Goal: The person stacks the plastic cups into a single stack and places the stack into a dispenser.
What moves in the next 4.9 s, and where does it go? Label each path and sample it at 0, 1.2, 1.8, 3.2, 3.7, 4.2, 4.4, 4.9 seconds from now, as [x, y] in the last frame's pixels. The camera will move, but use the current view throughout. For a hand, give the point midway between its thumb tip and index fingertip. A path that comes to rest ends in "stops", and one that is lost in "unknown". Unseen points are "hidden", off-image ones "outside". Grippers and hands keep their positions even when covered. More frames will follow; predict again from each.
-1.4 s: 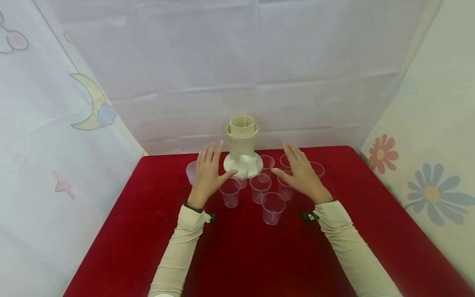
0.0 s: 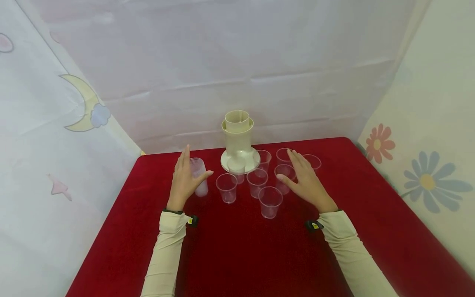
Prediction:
left hand: [204, 160] [201, 164] [205, 168] stops

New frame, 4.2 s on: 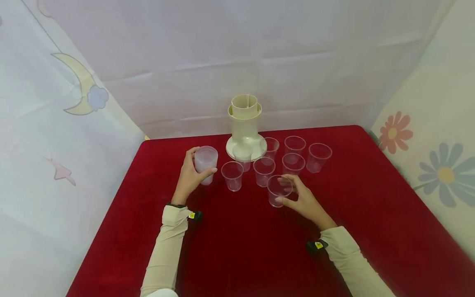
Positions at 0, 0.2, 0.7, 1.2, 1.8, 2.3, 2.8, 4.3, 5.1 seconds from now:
clear plastic cup: [279, 191] [279, 190] [281, 187] [282, 185] [283, 179] [281, 175] [280, 174] [267, 164] [259, 163]
right hand: [286, 189] [287, 188] [289, 186] [289, 183] [290, 179] [287, 175] [287, 173] [274, 162] [266, 162]

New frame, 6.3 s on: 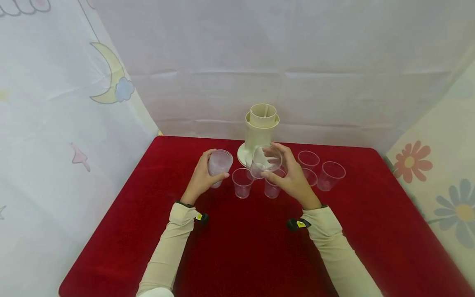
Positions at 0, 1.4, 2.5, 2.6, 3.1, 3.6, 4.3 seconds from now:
clear plastic cup: [265, 162] [251, 148] [231, 148] [231, 148] [229, 152] [227, 156] [224, 163]
right hand: [272, 160] [259, 147] [240, 145] [239, 146] [237, 150] [236, 154] [234, 155]

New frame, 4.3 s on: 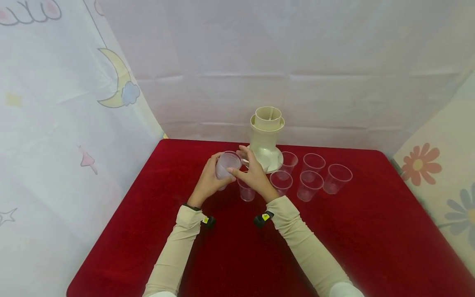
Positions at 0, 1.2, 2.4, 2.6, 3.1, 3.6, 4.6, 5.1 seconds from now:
right hand: [239, 158] [249, 157] [266, 158] [268, 158] [272, 156] [279, 153] [302, 146] [314, 145]

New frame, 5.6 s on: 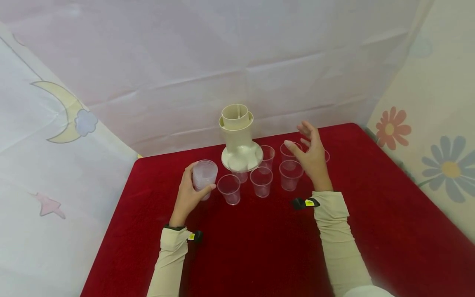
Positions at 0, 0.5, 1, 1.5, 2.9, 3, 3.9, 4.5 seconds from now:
clear plastic cup: [326, 158] [326, 158] [326, 158] [326, 158] [326, 158] [326, 158] [313, 163] [312, 162]
right hand: [300, 132] [319, 131] [335, 134] [343, 139] [324, 155] stops

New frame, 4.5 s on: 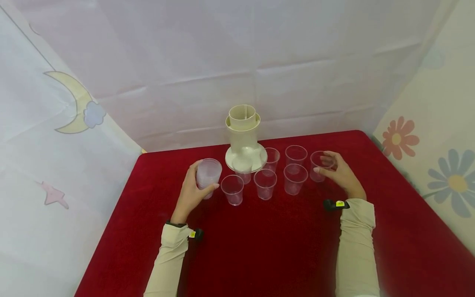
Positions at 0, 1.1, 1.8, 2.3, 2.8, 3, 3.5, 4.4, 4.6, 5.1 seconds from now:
clear plastic cup: [321, 166] [325, 158] [326, 155] [325, 152] [322, 151] [322, 151] [326, 149] [318, 146] [316, 147] [314, 145]
right hand: [327, 162] [333, 153] [334, 151] [331, 148] [328, 147] [328, 147] [332, 145] [324, 143] [322, 143] [319, 143]

